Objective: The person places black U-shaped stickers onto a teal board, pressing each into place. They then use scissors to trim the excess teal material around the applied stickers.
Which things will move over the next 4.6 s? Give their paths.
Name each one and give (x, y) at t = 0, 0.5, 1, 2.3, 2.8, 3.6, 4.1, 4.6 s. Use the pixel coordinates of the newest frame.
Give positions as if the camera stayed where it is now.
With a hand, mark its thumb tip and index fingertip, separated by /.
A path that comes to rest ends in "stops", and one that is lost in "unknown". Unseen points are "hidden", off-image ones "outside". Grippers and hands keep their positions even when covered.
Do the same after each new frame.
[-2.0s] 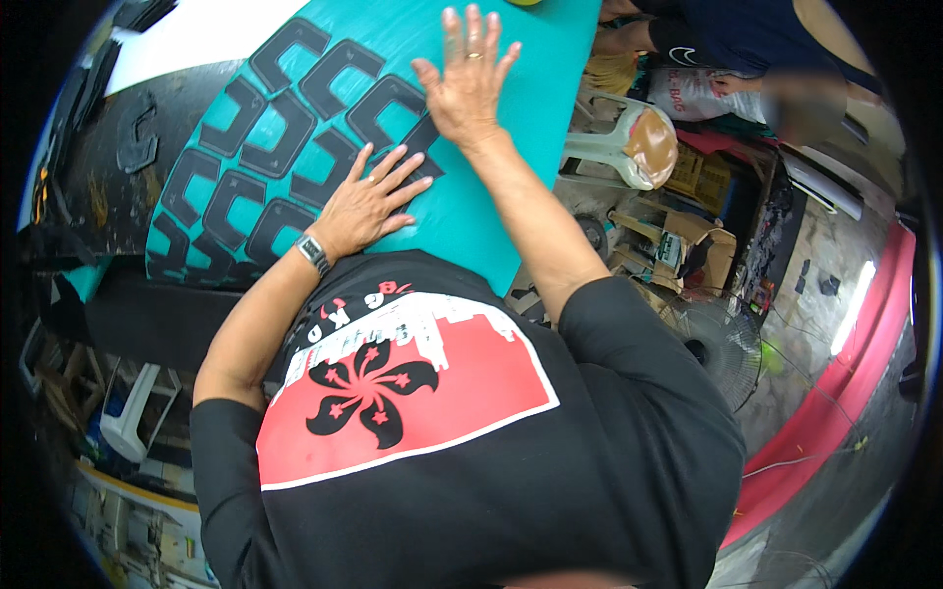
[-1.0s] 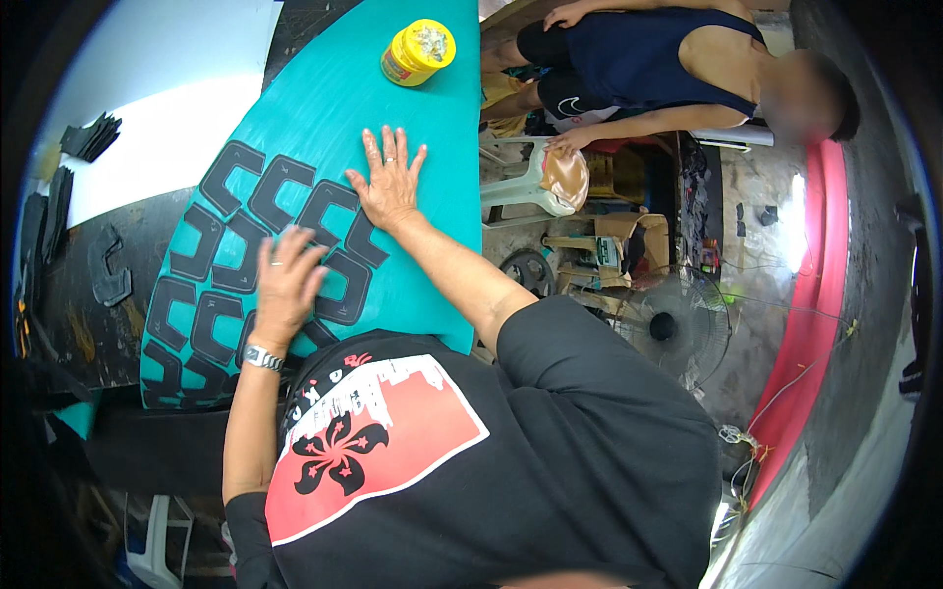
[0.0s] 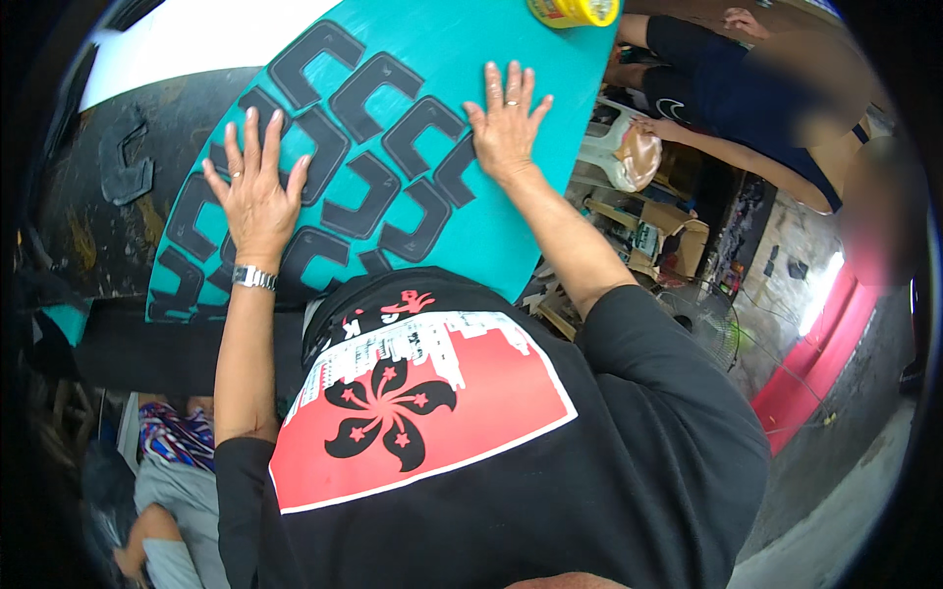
left hand: (304, 157)/(280, 113) (306, 156)/(280, 113) (303, 155)/(279, 114) (251, 124)/(220, 132) (244, 138)/(220, 120) (302, 155)/(294, 128) (331, 159)/(307, 107) (183, 181)/(150, 182)
right hand: (460, 106)/(487, 66) (424, 122)/(447, 68) (379, 182)/(368, 124) unknown

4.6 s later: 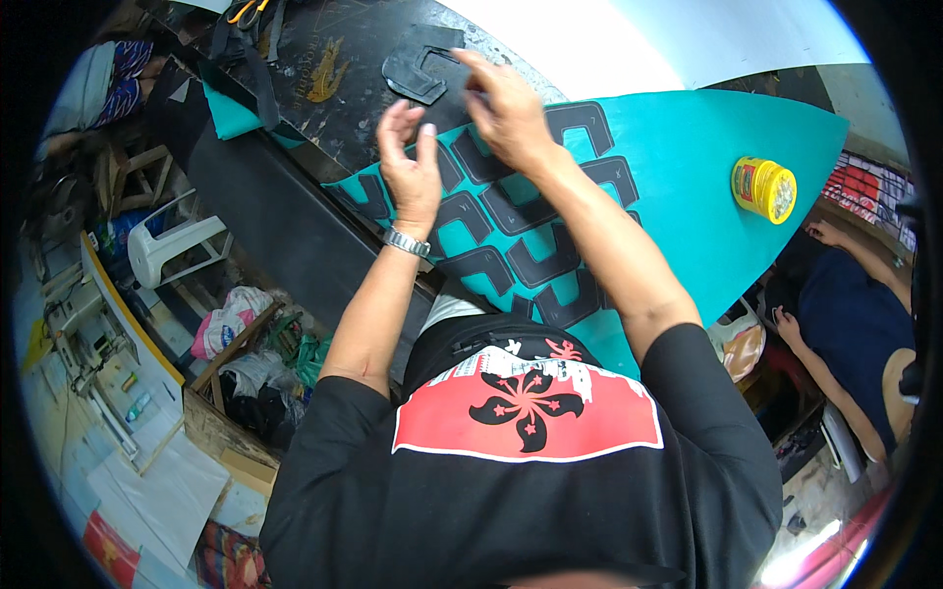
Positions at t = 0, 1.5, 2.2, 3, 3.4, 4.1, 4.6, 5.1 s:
black U-shaped sticker: (420, 65) (597, 78) (615, 174) (635, 128) stops
left hand: (434, 127)/(409, 102) (425, 102)/(404, 91) (602, 171)/(605, 156) (601, 120)/(602, 112) (606, 113)/(601, 106) (605, 115)/(597, 89) stops
right hand: (473, 96)/(461, 56) (613, 85)/(628, 54) (649, 138)/(664, 111) (651, 138)/(683, 98) (654, 130)/(686, 95) (651, 131)/(685, 102) (649, 129)/(682, 102) (647, 121)/(694, 93)

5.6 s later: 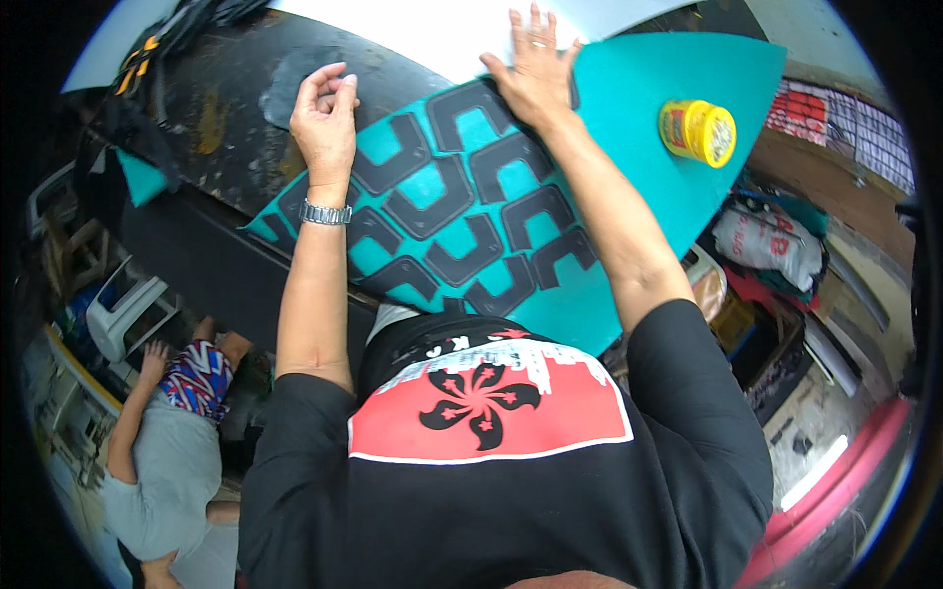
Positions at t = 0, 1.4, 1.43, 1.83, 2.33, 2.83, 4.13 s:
black U-shaped sticker: (292, 85) (522, 127) (521, 139) (565, 192) (574, 142) stops
left hand: (352, 80)/(342, 68) (494, 153)/(490, 141) (514, 158)/(513, 152) (556, 211)/(552, 194) (544, 149)/(537, 115) (539, 139)/(531, 110) (536, 149)/(540, 117)
right hand: (482, 57)/(514, 11) (520, 149)/(582, 101) (519, 167)/(578, 118) (583, 182)/(606, 130) (595, 136)/(622, 93) stops

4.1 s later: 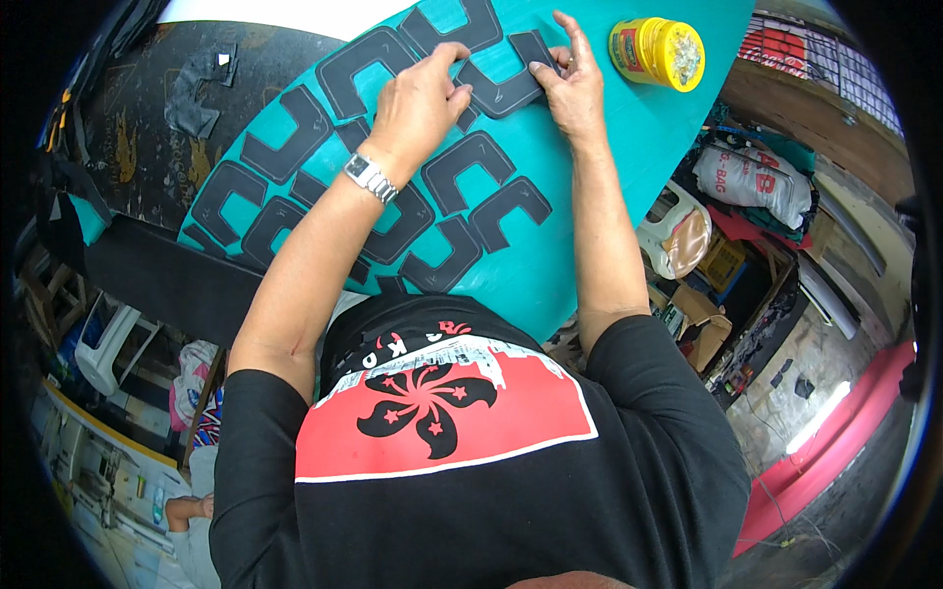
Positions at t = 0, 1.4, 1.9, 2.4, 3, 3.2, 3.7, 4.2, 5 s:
black U-shaped sticker: (197, 90) (197, 90) (197, 90) (197, 90) (197, 90) (197, 90) (193, 112) (244, 105) (361, 102)
left hand: (463, 94)/(462, 59) (518, 174)/(530, 102) (517, 174)/(529, 102) (530, 124)/(535, 64) (527, 104)/(530, 52) (298, 65)/(291, 44) (206, 113)/(202, 107) (237, 84)/(252, 73) (166, 99)/(170, 84)
right hand: (530, 66)/(555, 15) (546, 72)/(548, 33) (548, 64)/(571, 25) (542, 30)/outside outside outside (204, 87)/(156, 81) (248, 70)/(244, 19) (400, 86)/outside

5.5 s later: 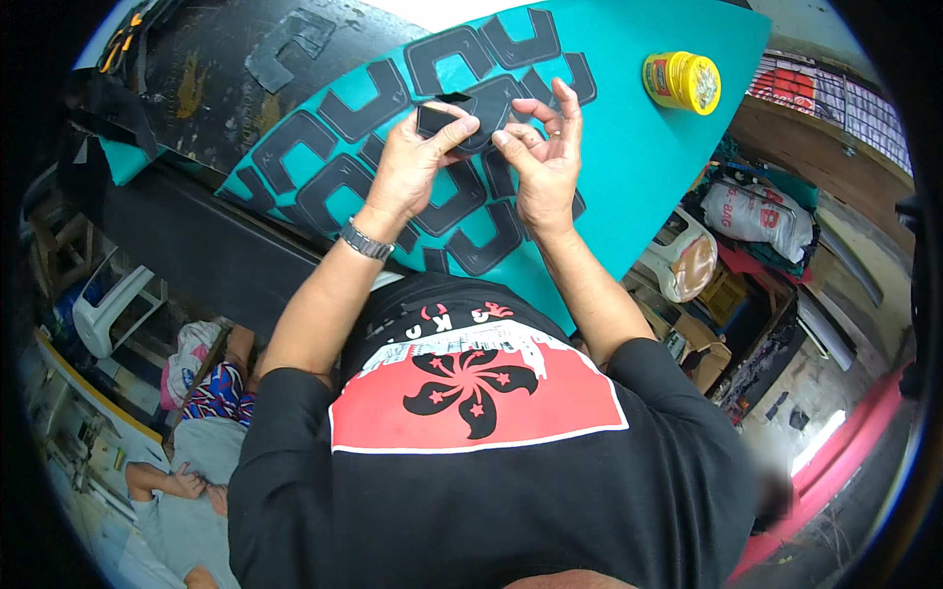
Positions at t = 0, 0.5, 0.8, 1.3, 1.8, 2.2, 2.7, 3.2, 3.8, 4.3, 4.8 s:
black U-shaped sticker: (471, 116) (557, 154) (576, 141) stops
left hand: (469, 117)/(466, 113) (544, 173)/(540, 144) (558, 159)/(555, 115) (544, 131)/(540, 107) (545, 139)/(542, 110) (545, 139)/(548, 114) (561, 215)/(575, 161) (576, 180)/(592, 123) (570, 186)/(593, 132) (571, 172)/(582, 131) (406, 108)/(387, 63)
right hand: (496, 137)/(551, 83) (573, 154)/(596, 101) (593, 146)/(616, 91) (594, 137)/(618, 85) (592, 135)/(622, 86) (594, 135)/(621, 88) (592, 126)/(631, 90) (598, 127)/(630, 94) (599, 121)/(616, 87) (600, 102)/(635, 74) (599, 87)/(635, 62)

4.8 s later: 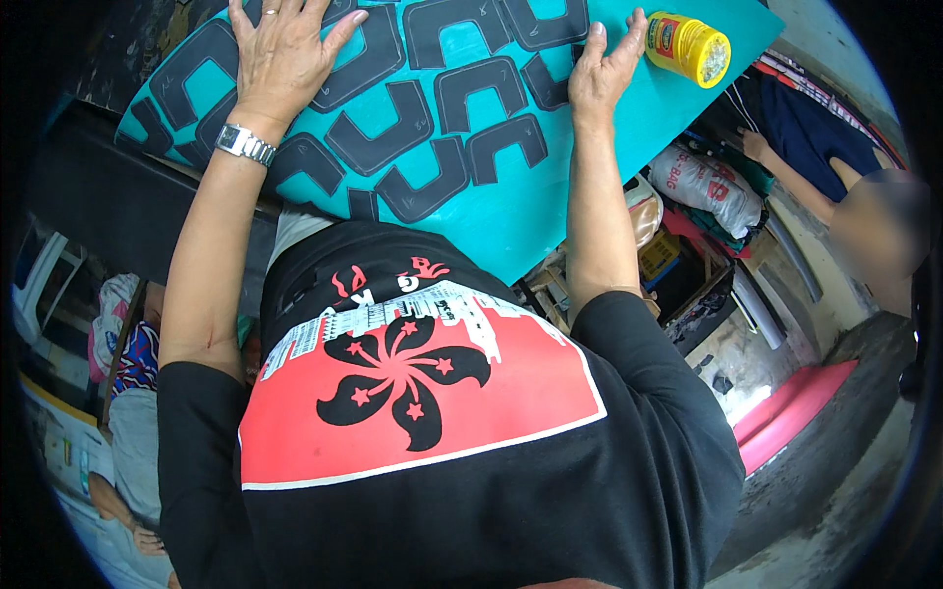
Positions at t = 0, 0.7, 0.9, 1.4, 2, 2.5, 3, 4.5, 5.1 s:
left hand: (350, 16)/outside (518, 114)/(546, 92) (519, 109)/(543, 86) (521, 94)/(533, 84) (540, 106)/(554, 72) (498, 170)/(546, 102) (516, 170)/(547, 103) (524, 145)/(545, 79) (372, 70)/(379, 37)
right hand: (592, 28)/(642, 14) (562, 113)/(578, 71) (554, 115)/(572, 71) (536, 117)/(575, 73) (561, 97)/(573, 67) (566, 130)/(578, 92) (540, 124)/(569, 88) (575, 7)/outside outside

